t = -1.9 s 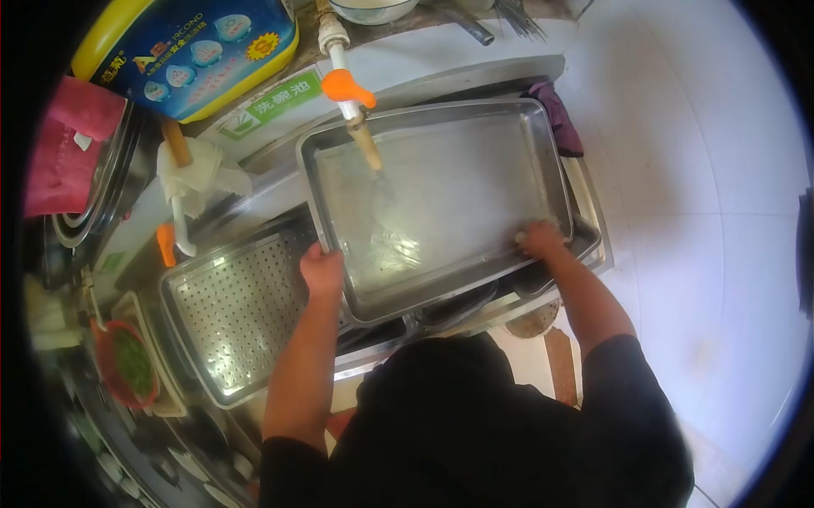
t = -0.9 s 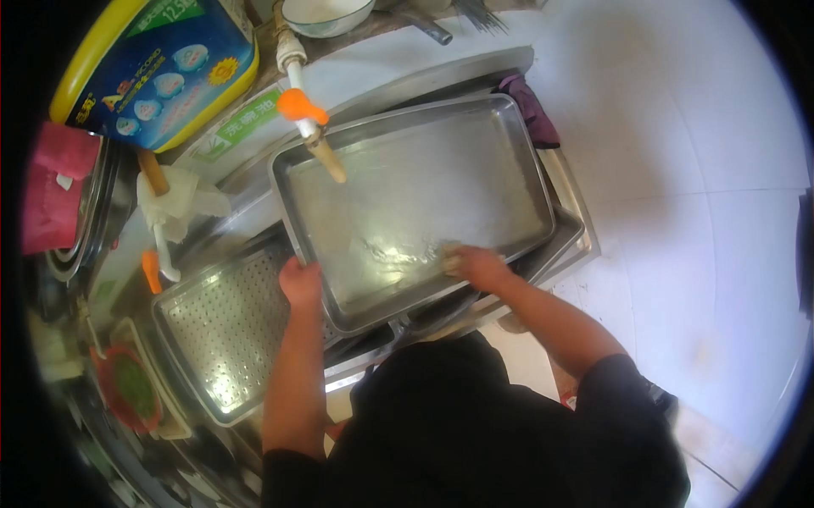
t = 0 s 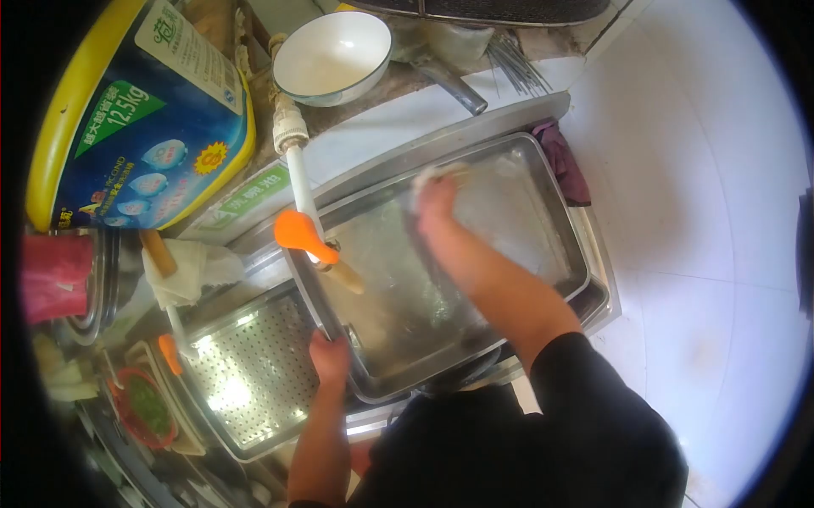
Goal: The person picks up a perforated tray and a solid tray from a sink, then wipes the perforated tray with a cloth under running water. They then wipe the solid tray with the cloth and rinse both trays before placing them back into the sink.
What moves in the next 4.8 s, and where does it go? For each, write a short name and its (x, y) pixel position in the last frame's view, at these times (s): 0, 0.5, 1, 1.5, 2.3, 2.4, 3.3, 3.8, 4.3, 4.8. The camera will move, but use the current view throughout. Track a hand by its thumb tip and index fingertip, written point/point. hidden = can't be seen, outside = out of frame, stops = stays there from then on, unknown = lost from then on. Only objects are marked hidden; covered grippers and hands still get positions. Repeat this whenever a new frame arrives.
solid steel tray: (439, 267) (433, 266) (436, 269) (423, 281) (420, 284) (420, 285) (422, 279) (422, 278) (425, 277) (428, 279)
off-white dishcloth: (430, 182) (485, 155) (303, 226) (308, 298) (356, 386) (374, 387) (460, 189) (335, 221) (349, 222) (344, 326)
left hand: (338, 336)/(333, 334) (338, 338)/(336, 335) (342, 340)/(337, 342) (341, 338)/(336, 341) (312, 308)/(324, 324) (312, 308)/(323, 326) (317, 312)/(325, 330) (319, 313)/(326, 334) (320, 313)/(331, 329) (309, 314)/(328, 320)
right hand: (438, 175)/(440, 172) (485, 144)/(477, 145) (300, 226)/(305, 231) (299, 298)/(313, 295) (365, 401)/(370, 384) (389, 398)/(390, 382) (441, 207)/(446, 186) (348, 190)/(342, 196) (365, 192)/(353, 199) (353, 342)/(348, 328)

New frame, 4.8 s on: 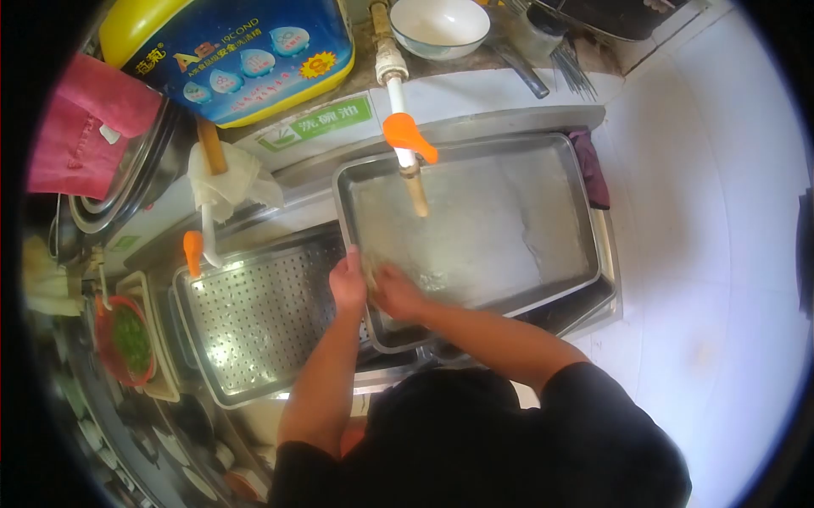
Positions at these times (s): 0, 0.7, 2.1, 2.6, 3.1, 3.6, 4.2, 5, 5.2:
solid steel tray: (467, 236) (469, 235) (473, 236) (464, 235) (466, 235) (474, 238) (477, 237) (424, 392) (421, 402)
off-white dishcloth: (373, 272) (531, 179) (473, 268) (471, 166) (350, 211) (419, 323) (585, 233) (585, 323) (596, 334)
left hand: (347, 248)/(360, 261) (356, 247)/(356, 271) (356, 248)/(355, 271) (355, 248)/(356, 267) (341, 249)/(359, 261) (366, 258)/(365, 260) (362, 258)/(355, 264) (232, 367)/(238, 364) (225, 366)/(237, 369)
right hand: (378, 290)/(375, 276) (514, 184)/(525, 173) (476, 291)/(476, 268) (481, 146)/(492, 146) (344, 217)/(350, 216) (432, 331)/(431, 327) (592, 229)/(595, 228) (595, 320)/(587, 322) (600, 337)/(594, 335)

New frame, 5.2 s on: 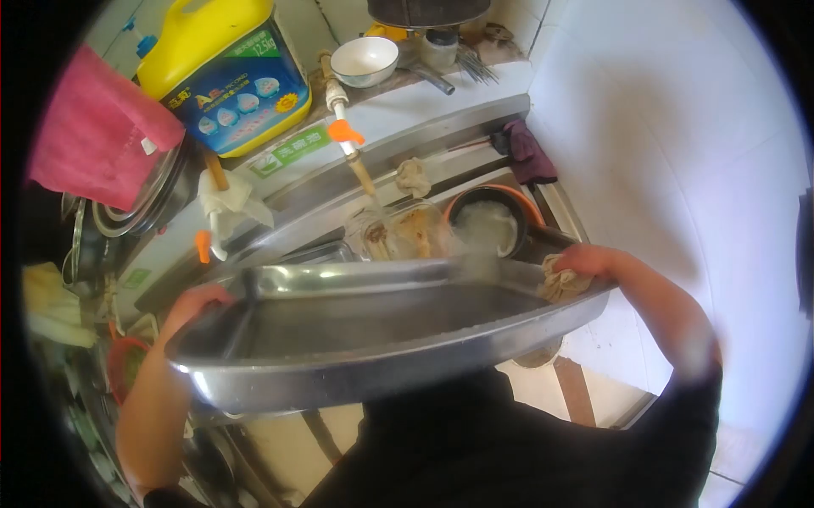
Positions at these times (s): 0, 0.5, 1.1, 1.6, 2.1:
solid steel tray: (382, 328) (361, 345) (327, 423) (305, 480) outside
off-white dishcloth: (562, 278) (572, 274) (482, 285) (399, 210) (399, 210)
orange faucet handle: (345, 132) (345, 132) (345, 132) (340, 136) (316, 167)
left hand: (223, 295)/(231, 300) (205, 328)/(216, 335) (222, 482)/(224, 464) outside outside
right hand: (557, 269)/(555, 274) (567, 276)/(570, 275) (474, 284)/(471, 288) (362, 149)/(377, 134) (314, 308)/(329, 313)

